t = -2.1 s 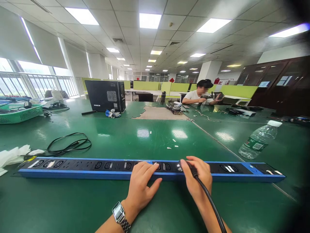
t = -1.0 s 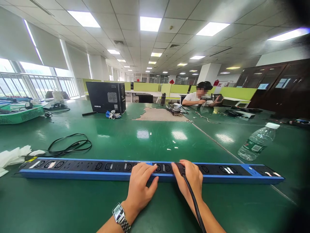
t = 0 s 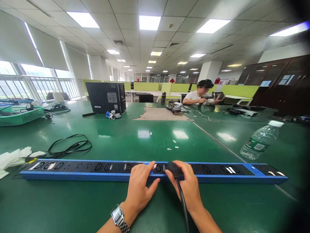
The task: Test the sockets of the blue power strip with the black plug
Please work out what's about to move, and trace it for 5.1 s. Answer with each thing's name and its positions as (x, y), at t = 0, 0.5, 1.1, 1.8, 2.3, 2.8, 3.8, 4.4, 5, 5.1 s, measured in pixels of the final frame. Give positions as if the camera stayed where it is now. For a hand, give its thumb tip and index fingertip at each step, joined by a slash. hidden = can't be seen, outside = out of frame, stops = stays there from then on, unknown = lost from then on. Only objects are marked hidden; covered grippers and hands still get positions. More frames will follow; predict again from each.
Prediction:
black plug with cable: (174, 170) (155, 182) (107, 162) (112, 168) (117, 168) (114, 166) (146, 168) (145, 169) (149, 170) (149, 169)
left hand: (156, 179)/(156, 163) (158, 180)/(158, 168) (115, 158)/(111, 156) (121, 167)/(119, 160) (121, 169)/(121, 161) (121, 166)/(118, 158) (149, 170)/(149, 162) (149, 169)/(149, 163) (147, 172)/(151, 162) (148, 173)/(151, 162)
right hand: (168, 170)/(172, 165) (159, 182)/(156, 175) (170, 170)/(170, 168) (169, 171)/(168, 171) (165, 172)/(165, 174) (165, 172)/(164, 174) (160, 174)/(158, 177) stops

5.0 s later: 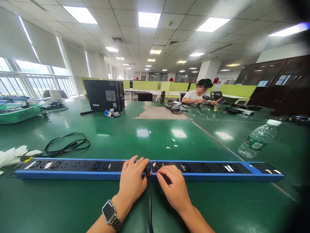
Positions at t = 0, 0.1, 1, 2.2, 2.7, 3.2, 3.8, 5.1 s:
black plug with cable: (148, 168) (148, 168) (144, 163) (185, 167) (179, 167) stops
left hand: (146, 171)/(150, 160) (147, 171)/(150, 161) (144, 168)/(145, 157) (151, 176)/(155, 169) (151, 177)/(155, 172) (150, 174)/(153, 171) (151, 175)/(154, 171) (151, 176)/(154, 174)
right hand: (159, 173)/(157, 176) (158, 173)/(156, 176) (158, 174)/(156, 175) (176, 162)/(177, 160) (173, 164)/(175, 162) (171, 165)/(177, 162) stops

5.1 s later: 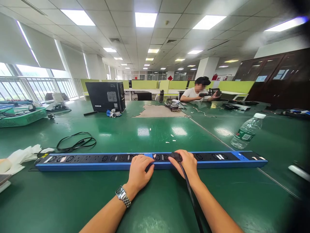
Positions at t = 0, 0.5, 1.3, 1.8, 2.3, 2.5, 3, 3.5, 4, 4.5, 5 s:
left hand: (153, 164)/(155, 162) (153, 167)/(156, 158) (152, 168)/(156, 156) (152, 169)/(156, 156) (152, 170)/(156, 156) (152, 170)/(156, 157) (153, 170)/(156, 157) (152, 170)/(156, 156) (156, 171)/(156, 156) stops

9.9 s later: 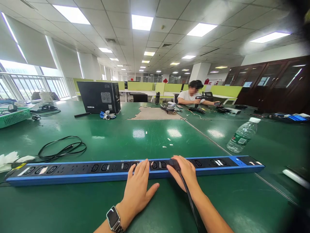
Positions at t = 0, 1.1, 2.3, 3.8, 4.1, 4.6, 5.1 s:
left hand: (155, 183)/(152, 163) (156, 189)/(156, 168) stops

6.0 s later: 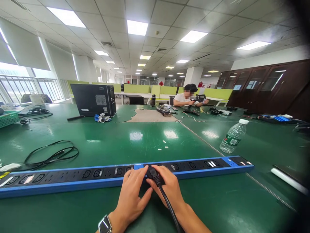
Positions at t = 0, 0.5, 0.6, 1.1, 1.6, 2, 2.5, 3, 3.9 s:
black plug with cable: (153, 173) (140, 174) (133, 169) (95, 172) (104, 173) (106, 172) (105, 173) (103, 175) (98, 178)
left hand: (148, 186)/(149, 167) (140, 178)/(139, 166) (134, 173)/(131, 162) (103, 166)/(102, 162) (111, 169)/(111, 162) (113, 168)/(109, 161) (113, 169)/(109, 168) (110, 171)/(108, 171) (97, 180)/(94, 175)
right hand: (149, 179)/(150, 168) (149, 183)/(145, 170) (152, 178)/(150, 167) (159, 170)/(158, 165) (158, 170)/(156, 169) (173, 159)/(173, 160) (176, 161)/(174, 162) (177, 160)/(177, 161) (190, 165)/(193, 161)

